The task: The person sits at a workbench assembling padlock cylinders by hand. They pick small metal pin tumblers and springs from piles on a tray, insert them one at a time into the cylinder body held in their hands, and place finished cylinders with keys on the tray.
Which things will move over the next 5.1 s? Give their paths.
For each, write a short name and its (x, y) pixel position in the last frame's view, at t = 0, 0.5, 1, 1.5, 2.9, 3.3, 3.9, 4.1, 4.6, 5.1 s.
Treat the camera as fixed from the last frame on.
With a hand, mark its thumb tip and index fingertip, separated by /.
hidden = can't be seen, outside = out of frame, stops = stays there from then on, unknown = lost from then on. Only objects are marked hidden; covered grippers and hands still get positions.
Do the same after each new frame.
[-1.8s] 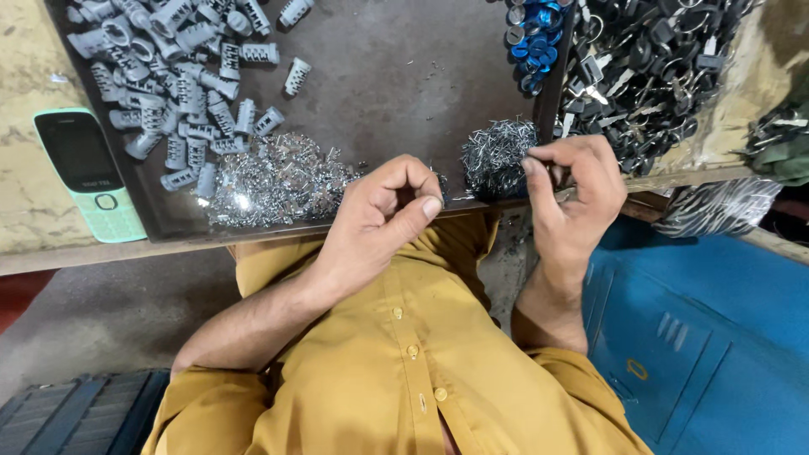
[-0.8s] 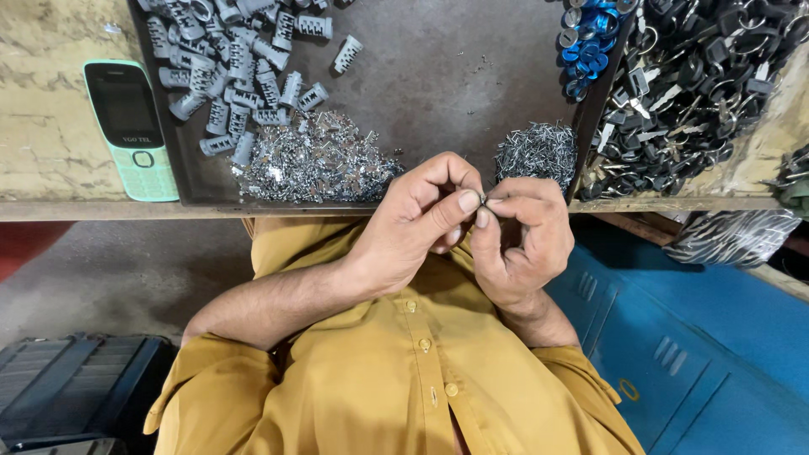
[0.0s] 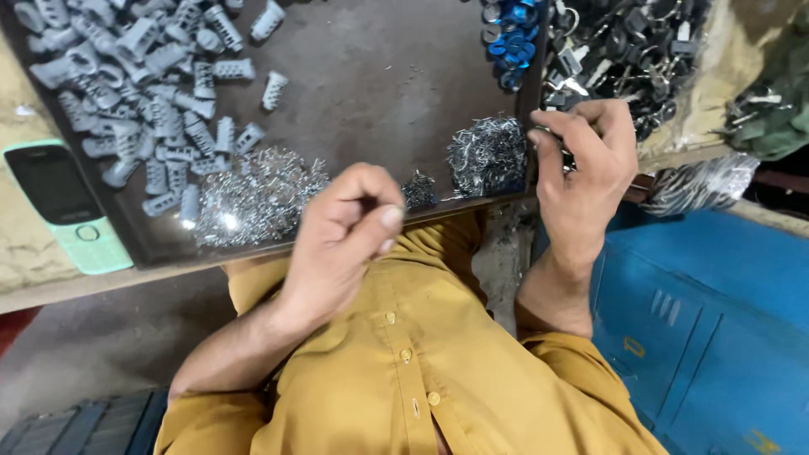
grey slotted lock cylinder: (273, 90) (273, 90) (273, 90) (273, 90) (380, 228) (381, 206) (385, 190) (365, 198) (315, 217) (367, 191)
round blue cylinder cap: hidden hidden hidden hidden hidden hidden hidden hidden (416, 115) (383, 186)
left hand: (399, 212)/(394, 213) (377, 203)/(371, 203) (374, 201)/(367, 205) (324, 207)/(318, 214) (354, 235)/(344, 232) (367, 211)/(345, 219) (370, 212)/(369, 189) (362, 192)/(354, 182) (347, 192)/(344, 180) (373, 198)/(358, 192)
right hand: (531, 136)/(538, 116) (502, 115)/(500, 103) (488, 101)/(490, 90) (385, 119)/(374, 93) (380, 223)/(382, 210) (382, 196)/(382, 182) (384, 201)/(401, 178) (374, 198)/(387, 163) (432, 110)/(428, 104) (393, 195)/(389, 168)

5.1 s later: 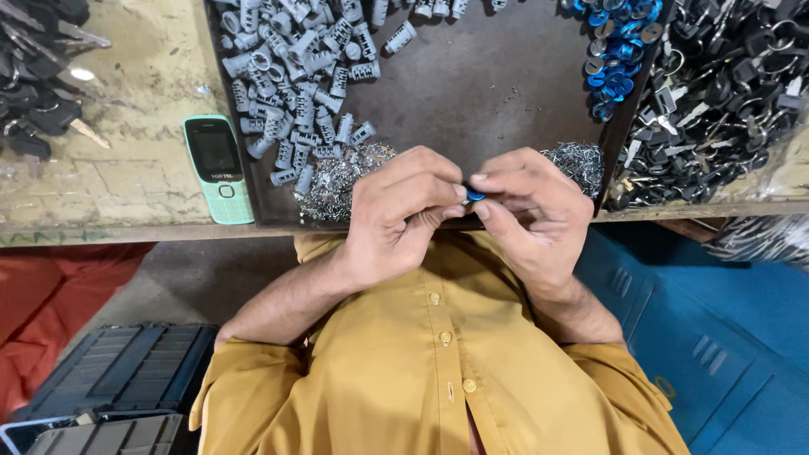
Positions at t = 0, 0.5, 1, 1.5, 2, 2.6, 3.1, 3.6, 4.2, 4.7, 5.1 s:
grey slotted lock cylinder: (460, 197) (454, 194) (450, 198) (453, 211) (445, 196) (444, 192) (434, 183) (433, 193) (439, 197) (426, 198) (439, 212)
round blue cylinder cap: (474, 195) (463, 191) (457, 197) (459, 211) (452, 195) (450, 190) (441, 182) (439, 191) (446, 195) (430, 198) (445, 213)
black-headed keys on a ring: hidden hidden hidden hidden hidden hidden hidden (507, 207) (465, 196) (457, 212) (485, 212)
left hand: (464, 204)/(454, 198) (461, 197)/(470, 183) (459, 207)/(461, 189) (464, 220)/(464, 202) (451, 199)/(460, 188) (448, 196)/(455, 186) (442, 190)/(445, 173) (433, 195)/(440, 175) (445, 209)/(445, 180) (415, 189)/(434, 181) (431, 205)/(451, 203)
right hand: (478, 203)/(481, 179) (486, 209)/(504, 172) (678, 110)/(712, 71) (726, 121)/(738, 96) (671, 118)/(696, 107) (681, 122)/(715, 108) (777, 152)/(799, 142) (471, 201)/(494, 194) (463, 186)/(448, 146) (431, 235)/(435, 193) (428, 226)/(446, 194)

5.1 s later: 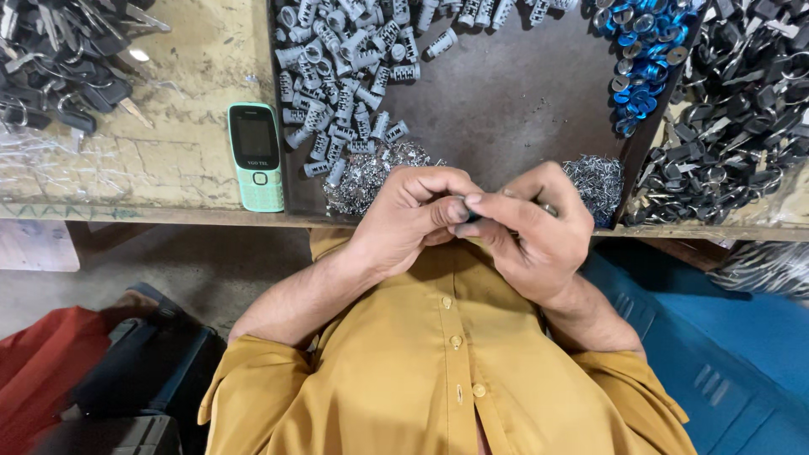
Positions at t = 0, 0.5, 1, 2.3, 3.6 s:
grey slotted lock cylinder: (465, 214) (466, 213) (460, 218) (452, 109) (452, 109)
round blue cylinder cap: (471, 215) (472, 213) (465, 219) (457, 97) (457, 97)
black-headed keys on a ring: (512, 215) (501, 218) (487, 214) (481, 77) (481, 77)
left hand: (461, 204)/(478, 204) (460, 209)/(477, 205) (456, 219)/(464, 199) (369, 178)/(359, 169) (458, 238)/(461, 235)
right hand: (454, 225)/(476, 194) (440, 232)/(481, 196) (484, 213)/(481, 173) (421, 192)/(405, 171) (470, 237)/(477, 230)

